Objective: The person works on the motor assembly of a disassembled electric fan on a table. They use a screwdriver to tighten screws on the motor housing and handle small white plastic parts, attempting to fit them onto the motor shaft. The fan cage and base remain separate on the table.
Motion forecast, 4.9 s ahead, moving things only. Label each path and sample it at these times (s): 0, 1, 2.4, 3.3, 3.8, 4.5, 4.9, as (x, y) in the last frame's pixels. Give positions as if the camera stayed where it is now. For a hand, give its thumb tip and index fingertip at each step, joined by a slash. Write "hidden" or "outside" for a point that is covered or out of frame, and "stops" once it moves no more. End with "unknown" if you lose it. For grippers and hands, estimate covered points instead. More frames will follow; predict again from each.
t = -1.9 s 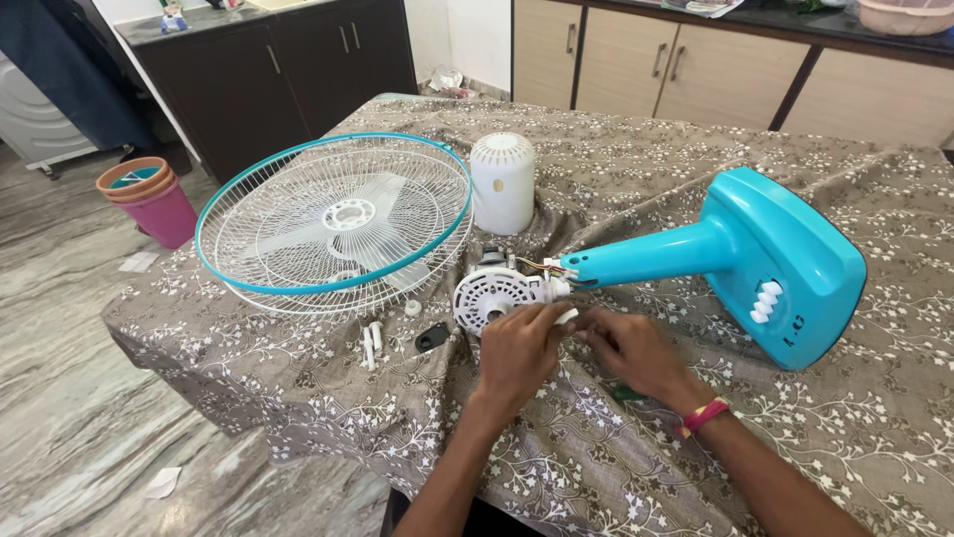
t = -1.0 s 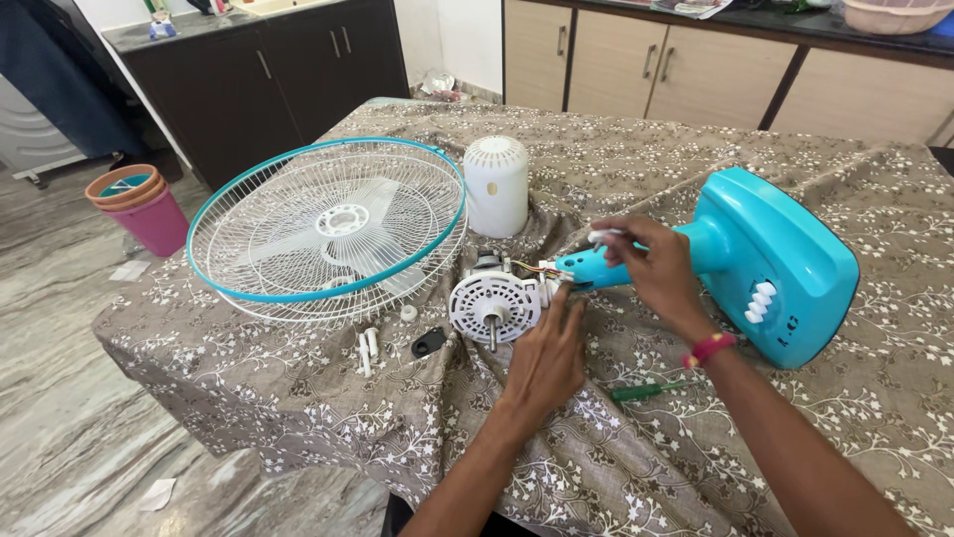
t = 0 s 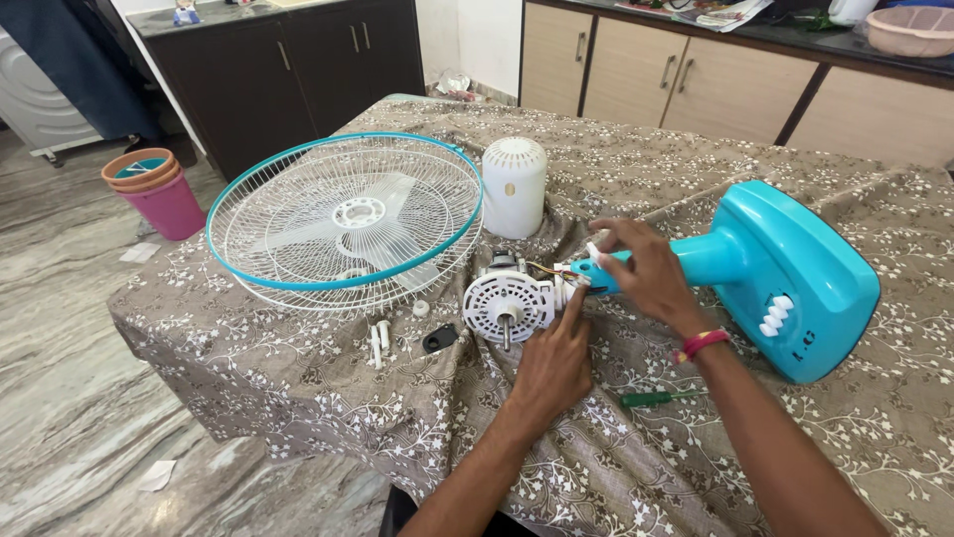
small white plastic connector: (595, 252) (600, 259) (589, 255) (598, 281) (651, 349) stops
left hand: (574, 358)/(574, 334) (576, 355)/(583, 331) (577, 356)/(584, 328) (569, 366)/(573, 345) (585, 344)/(589, 334) (495, 263)/(482, 294) (504, 269)/(508, 292)
right hand: (604, 259)/(599, 233) (592, 268)/(575, 253) (593, 269)/(587, 231) (605, 297)/(591, 282) (641, 338)/(626, 316) (620, 297)/(619, 237) (637, 301)/(632, 251)

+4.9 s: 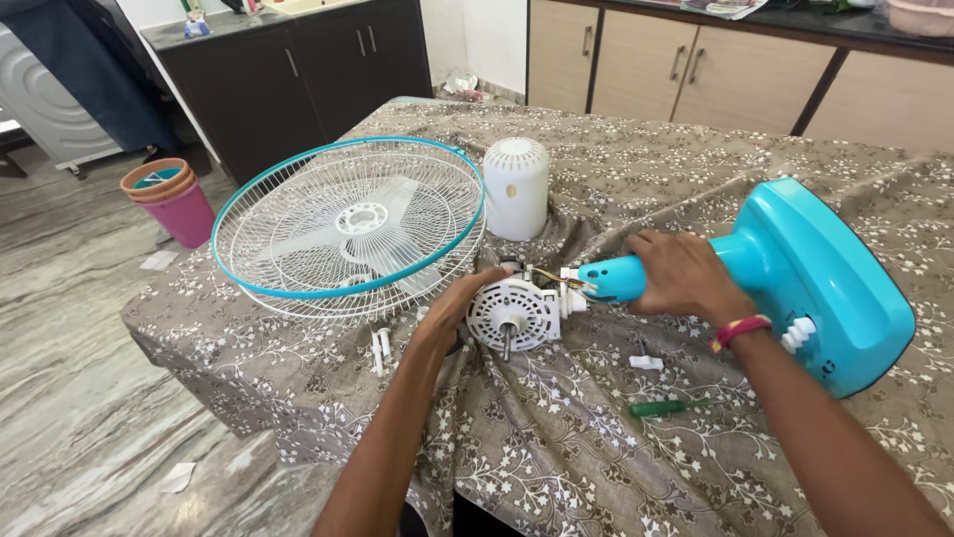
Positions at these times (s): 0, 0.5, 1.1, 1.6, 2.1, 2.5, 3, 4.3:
turquoise fan base with stand: (783, 276) (801, 285) (855, 255) (835, 254) (822, 240) (822, 236) (800, 258) (797, 271)
fan motor assembly: (513, 310) (517, 295) (556, 262) (551, 289) (554, 297) (553, 297) (557, 296) (545, 293)
left hand: (504, 271)/(509, 293) (508, 297)/(490, 280) (532, 287)/(530, 258) (526, 312)/(525, 295) (539, 322)/(536, 309) (535, 317)/(535, 307) (527, 319)/(538, 313) (523, 321)/(530, 300)
right hand: (640, 302)/(635, 250) (640, 304)/(631, 257) (698, 248)/(683, 205) (696, 260)/(668, 230) (668, 285)/(671, 222) (673, 282)/(672, 242) (669, 298)/(679, 274) (594, 327)/(589, 339)

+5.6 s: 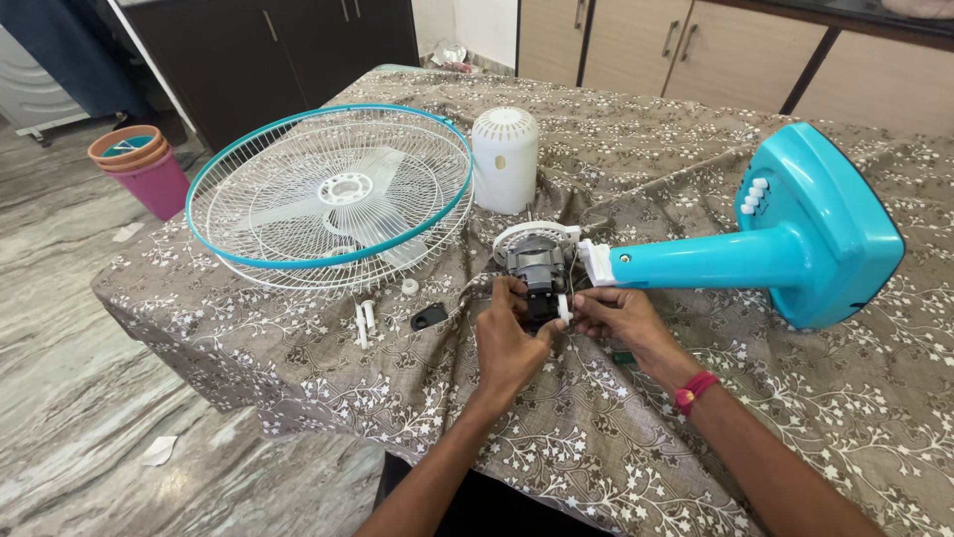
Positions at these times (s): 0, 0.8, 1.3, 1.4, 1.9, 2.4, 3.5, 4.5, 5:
left hand: (561, 322)/(524, 291) (569, 323)/(523, 292) (567, 321)/(522, 293) (568, 321)/(522, 293) (502, 311)/(491, 303) (356, 326)/(363, 321) (385, 314)/(389, 311) (567, 300)/(572, 291) (570, 297)/(568, 290)

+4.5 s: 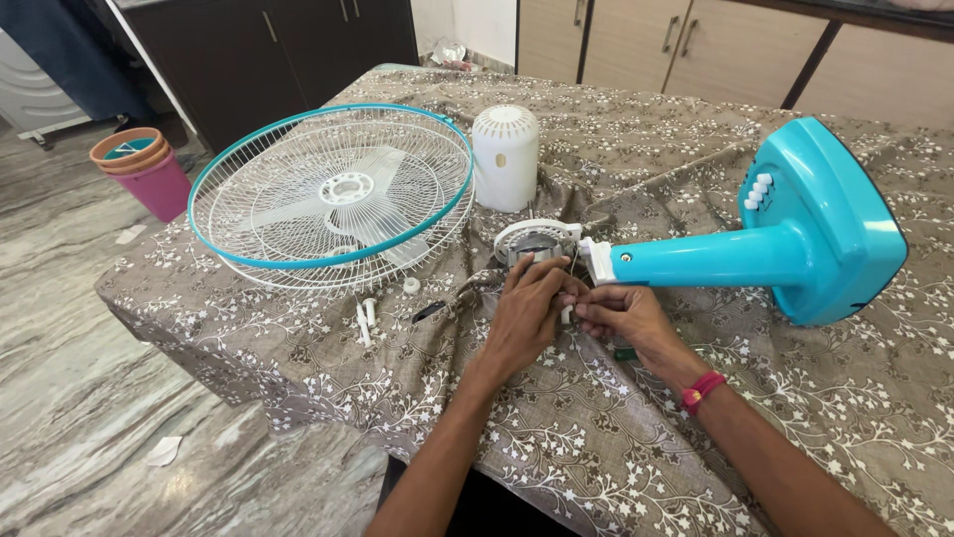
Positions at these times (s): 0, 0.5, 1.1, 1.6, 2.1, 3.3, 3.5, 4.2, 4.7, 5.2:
left hand: (569, 296)/(574, 287) (572, 293)/(570, 286) (571, 294)/(569, 288) (555, 333)/(578, 295) (550, 322)/(580, 294) (553, 324)/(578, 289) (553, 325)/(576, 291) (566, 329)/(566, 296) stops
right hand: (582, 308)/(577, 306) (580, 309)/(582, 288) (574, 306)/(572, 288) (594, 293)/(590, 284) (594, 306)/(590, 297) (584, 307)/(582, 302) (583, 307)/(582, 304) (581, 315)/(581, 310) (586, 308)/(586, 305) (591, 305)/(588, 300)

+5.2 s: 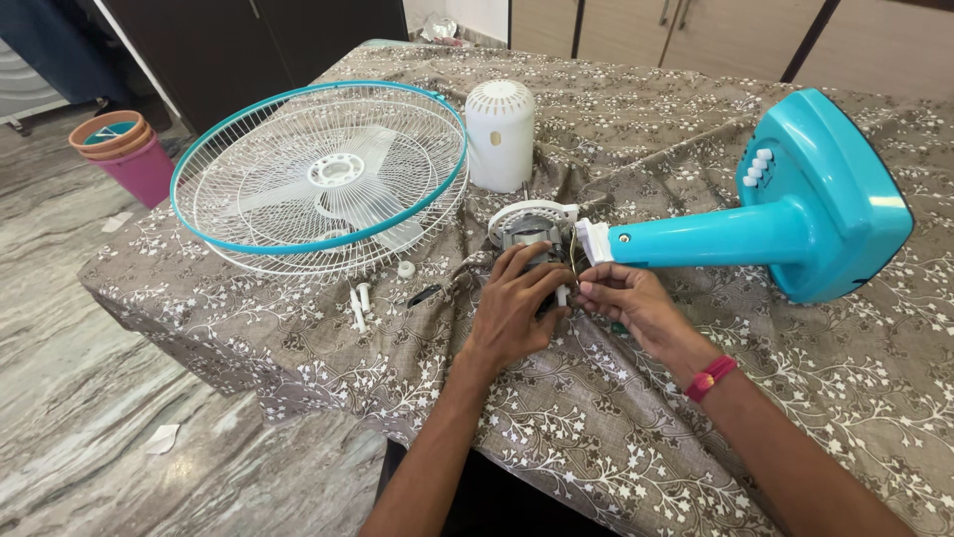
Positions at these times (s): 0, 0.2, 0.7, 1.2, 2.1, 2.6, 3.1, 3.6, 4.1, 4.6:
green screwdriver: (617, 328) (617, 328) (617, 328) hidden hidden (638, 328) (642, 264) (637, 289) stops
right hand: (588, 287)/(584, 281) (586, 290)/(583, 282) (584, 289)/(580, 284) (576, 285)/(573, 289) (577, 289)/(592, 321) (642, 345)/(623, 320) (652, 254)/(643, 253) (650, 287)/(650, 280) stops

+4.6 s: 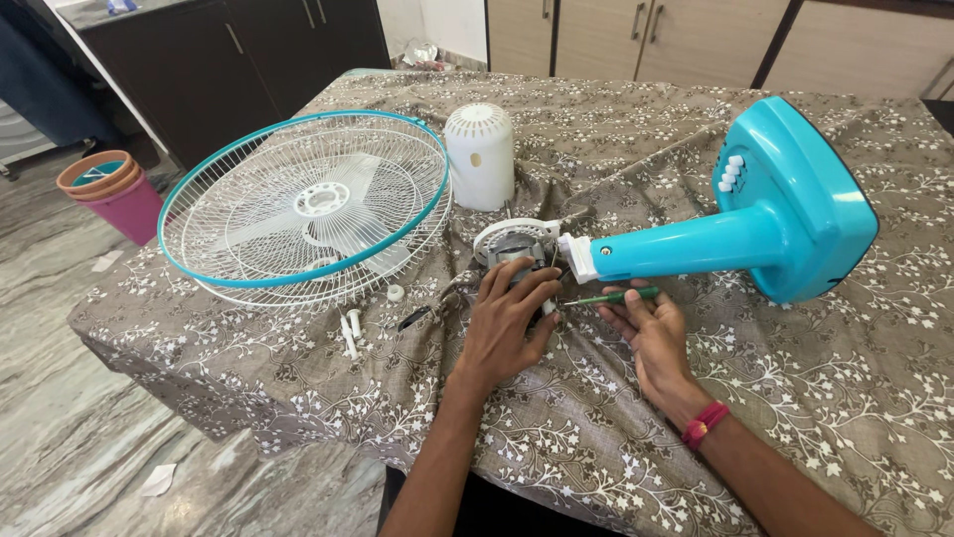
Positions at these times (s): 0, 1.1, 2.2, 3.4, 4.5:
right hand: (632, 291)/(630, 284) (627, 288)/(618, 287) (623, 284)/(620, 289) (633, 292)/(639, 282) (629, 291)/(644, 268)

